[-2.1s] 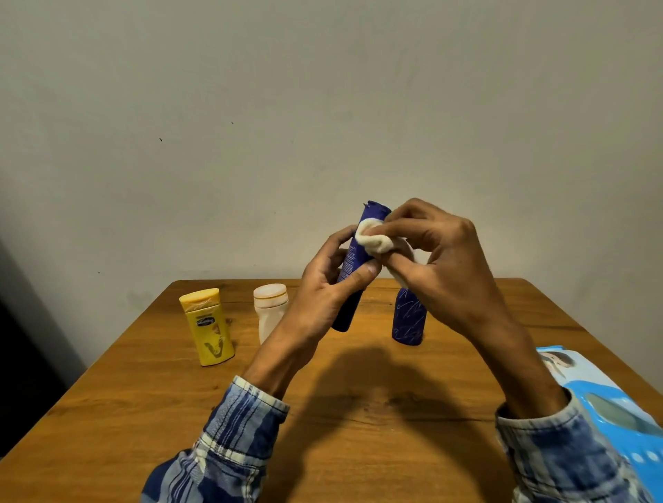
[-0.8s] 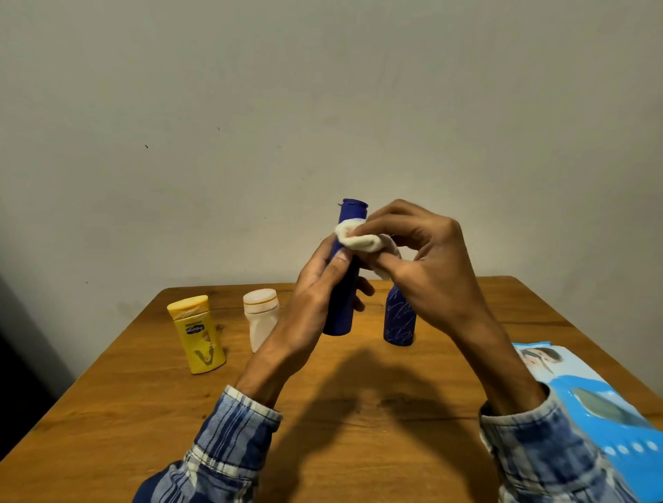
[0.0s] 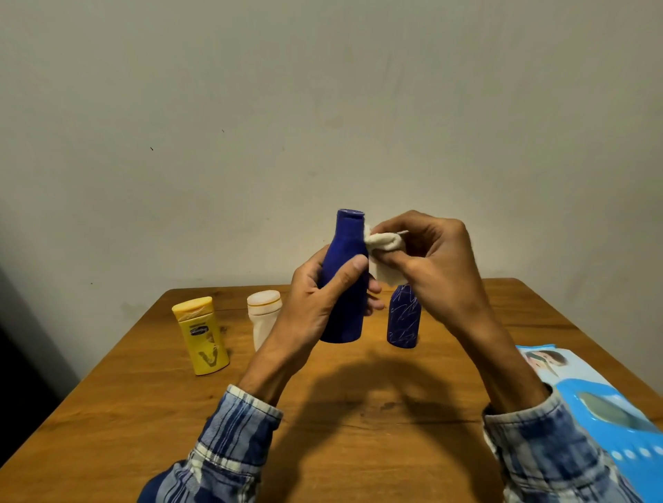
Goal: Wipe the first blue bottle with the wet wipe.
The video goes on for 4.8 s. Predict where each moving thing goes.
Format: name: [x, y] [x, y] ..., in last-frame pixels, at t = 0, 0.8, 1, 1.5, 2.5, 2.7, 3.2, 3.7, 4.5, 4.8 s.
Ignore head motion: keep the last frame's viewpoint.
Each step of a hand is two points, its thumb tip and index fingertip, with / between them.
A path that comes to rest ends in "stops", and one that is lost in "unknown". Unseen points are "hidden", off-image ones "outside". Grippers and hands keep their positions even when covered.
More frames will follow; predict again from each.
plain blue bottle: [345, 278] [341, 271] [338, 266] [339, 265] [337, 268] [339, 267] [335, 267] [333, 266] [322, 259] [330, 263]
white wet wipe: [383, 246] [363, 245] [379, 254] [358, 241] [357, 241] [393, 217] [355, 243] [386, 223] [380, 231] [368, 231]
left hand: [361, 262]/[364, 257] [362, 283]/[355, 253] [360, 280]/[353, 252] [357, 279]/[354, 252] [357, 277]/[351, 249] [357, 275]/[351, 252] [355, 277]/[346, 247] [351, 275]/[334, 236] [340, 266]/[322, 229] [352, 269]/[336, 231]
right hand: [382, 244]/[376, 228] [381, 263]/[362, 247] [387, 253]/[370, 235] [378, 257]/[359, 236] [370, 255]/[356, 235] [389, 222]/[381, 204] [371, 254]/[354, 239] [396, 231]/[381, 218] [387, 233]/[375, 221] [378, 237]/[362, 218]

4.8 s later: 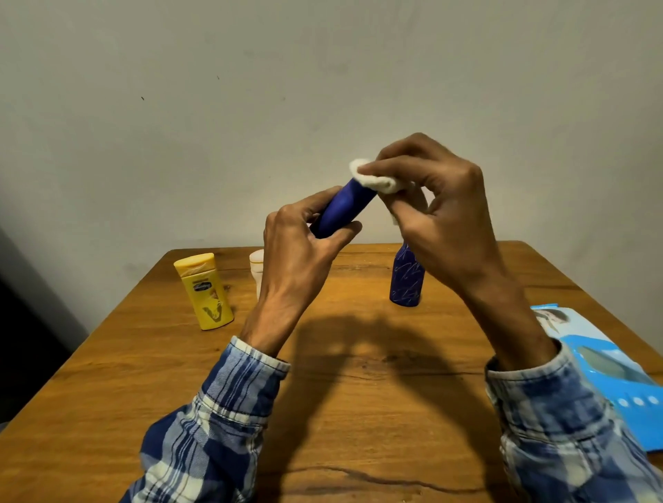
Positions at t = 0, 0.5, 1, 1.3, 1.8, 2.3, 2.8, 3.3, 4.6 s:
plain blue bottle: [335, 216] [331, 210] [353, 230] [341, 227] [343, 231] [342, 232] [348, 227] [346, 234] [345, 222]
white wet wipe: [376, 179] [383, 189] [389, 191] [392, 216] [381, 188] [390, 197] [388, 193] [380, 192] [394, 184]
left hand: [357, 222]/[341, 182] [353, 219]/[340, 192] [360, 225]/[364, 206] [359, 228]/[358, 205] [363, 238]/[358, 209] [359, 239]/[356, 211] [364, 233]/[364, 202] [352, 216]/[348, 199] [373, 223]/[348, 182]
right hand: [387, 186]/[370, 164] [384, 186]/[371, 174] [377, 187]/[380, 177] [385, 214]/[379, 205] [387, 193]/[372, 178] [389, 195]/[381, 184] [378, 194]/[375, 175] [373, 195]/[370, 179] [382, 190]/[373, 175]

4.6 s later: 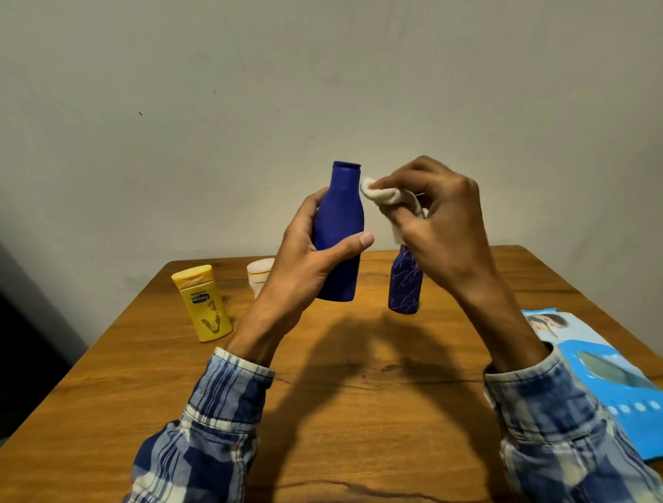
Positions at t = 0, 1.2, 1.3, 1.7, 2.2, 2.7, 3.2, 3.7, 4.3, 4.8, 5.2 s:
plain blue bottle: [339, 232] [318, 236] [314, 231] [293, 229] [279, 231] [287, 235] [279, 236] [278, 229] [258, 225] [269, 220] [294, 217]
white wet wipe: [386, 195] [329, 251] [329, 240] [312, 256] [305, 256] [325, 238] [306, 236] [348, 229] [296, 248] [311, 243] [318, 235]
left hand: [367, 234]/[341, 193] [304, 220]/[304, 206] [301, 217]/[292, 204] [285, 215]/[297, 217] [269, 213]/[283, 215] [275, 216]/[285, 217] [260, 218]/[273, 223] [269, 196]/[278, 208] [266, 196]/[262, 204] [274, 204]/[271, 201] [267, 202]/[306, 200]
right hand: [374, 200]/[365, 186] [355, 254]/[324, 245] [354, 252]/[321, 242] [343, 267]/[309, 260] [343, 272]/[309, 267] [350, 251]/[325, 236] [326, 251]/[310, 232] [342, 229]/[337, 212] [314, 272]/[298, 258] [329, 264]/[313, 250] [331, 253]/[310, 232]

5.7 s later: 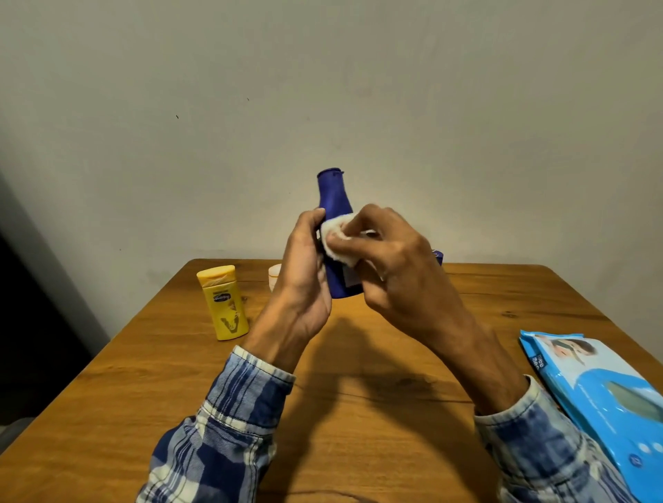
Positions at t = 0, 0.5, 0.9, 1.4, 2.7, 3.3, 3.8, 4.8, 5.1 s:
plain blue bottle: [339, 233] [334, 224] [361, 241] [364, 242] [372, 234] [368, 237] [346, 210] [370, 231] [361, 239]
white wet wipe: [339, 238] [331, 260] [370, 210] [379, 208] [398, 204] [364, 217] [350, 248] [387, 212] [407, 216]
left hand: [329, 210]/[357, 217] [324, 208]/[350, 216] [348, 214]/[373, 220] [380, 228]/[373, 197] [394, 270]/[373, 200] [357, 232]/[371, 195] [335, 206]/[345, 192] [367, 241]/[358, 198] [374, 249]/[363, 211]
right hand: [353, 259]/[339, 235] [347, 283]/[327, 272] [374, 234]/[363, 208] [391, 218]/[381, 197] [398, 216]/[391, 188] [376, 236]/[357, 216] [365, 262]/[342, 246] [390, 228]/[382, 205] [415, 213]/[404, 197]

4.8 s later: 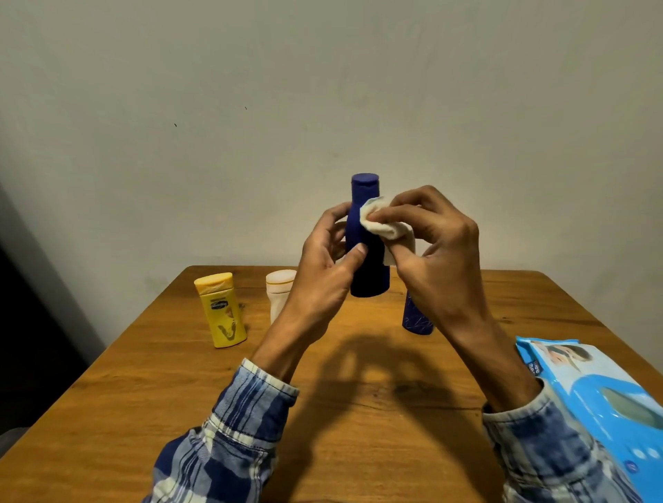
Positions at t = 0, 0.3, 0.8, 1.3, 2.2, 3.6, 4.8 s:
plain blue bottle: [367, 239] [358, 246] [369, 246] [375, 257] [364, 254] [368, 252] [333, 237]
white wet wipe: [383, 221] [402, 225] [399, 212] [390, 216] [370, 224] [378, 211] [348, 271]
left hand: [363, 249]/[355, 207] [371, 257]/[360, 219] [371, 263]/[367, 217] [378, 268]/[362, 219] [375, 260]/[361, 242] [378, 254]/[365, 223] [324, 227]/[319, 217]
right hand: [386, 236]/[378, 214] [411, 222]/[400, 206] [421, 216]/[398, 200] [392, 224]/[380, 199] [385, 240]/[368, 231] [397, 230]/[379, 209] [361, 286]/[343, 274]

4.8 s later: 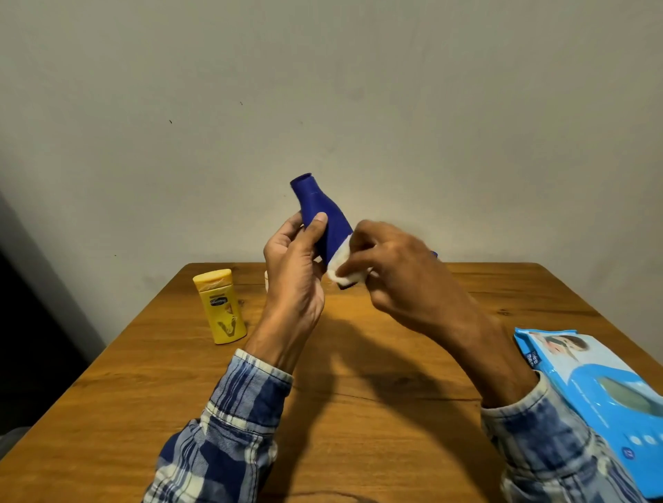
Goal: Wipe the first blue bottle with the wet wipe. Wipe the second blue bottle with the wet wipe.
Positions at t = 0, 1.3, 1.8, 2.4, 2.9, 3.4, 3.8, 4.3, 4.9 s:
plain blue bottle: [328, 230] [393, 257] [394, 281] stops
white wet wipe: [345, 264] [431, 215] [429, 217] [424, 223] [446, 215] [450, 213] [447, 214] [422, 220] [395, 225]
blue bottle with white scribbles: [434, 255] [434, 255] [434, 255] [434, 255] [434, 255] [457, 284] [458, 280] [406, 250] [359, 260]
left hand: [320, 221]/[315, 211] [369, 260]/[367, 238] [371, 287]/[371, 263] [371, 293]/[366, 256] [416, 287]/[410, 258] [449, 301]/[408, 256] [442, 299]/[411, 266] [386, 268]/[349, 236] [335, 257]/[371, 250]
right hand: [358, 279]/[341, 268] [433, 217]/[424, 203] [431, 221]/[424, 206] [427, 226]/[417, 212] [448, 216]/[439, 201] [452, 213]/[444, 199] [449, 215]/[440, 202] [419, 223]/[411, 209] [394, 226]/[391, 211]

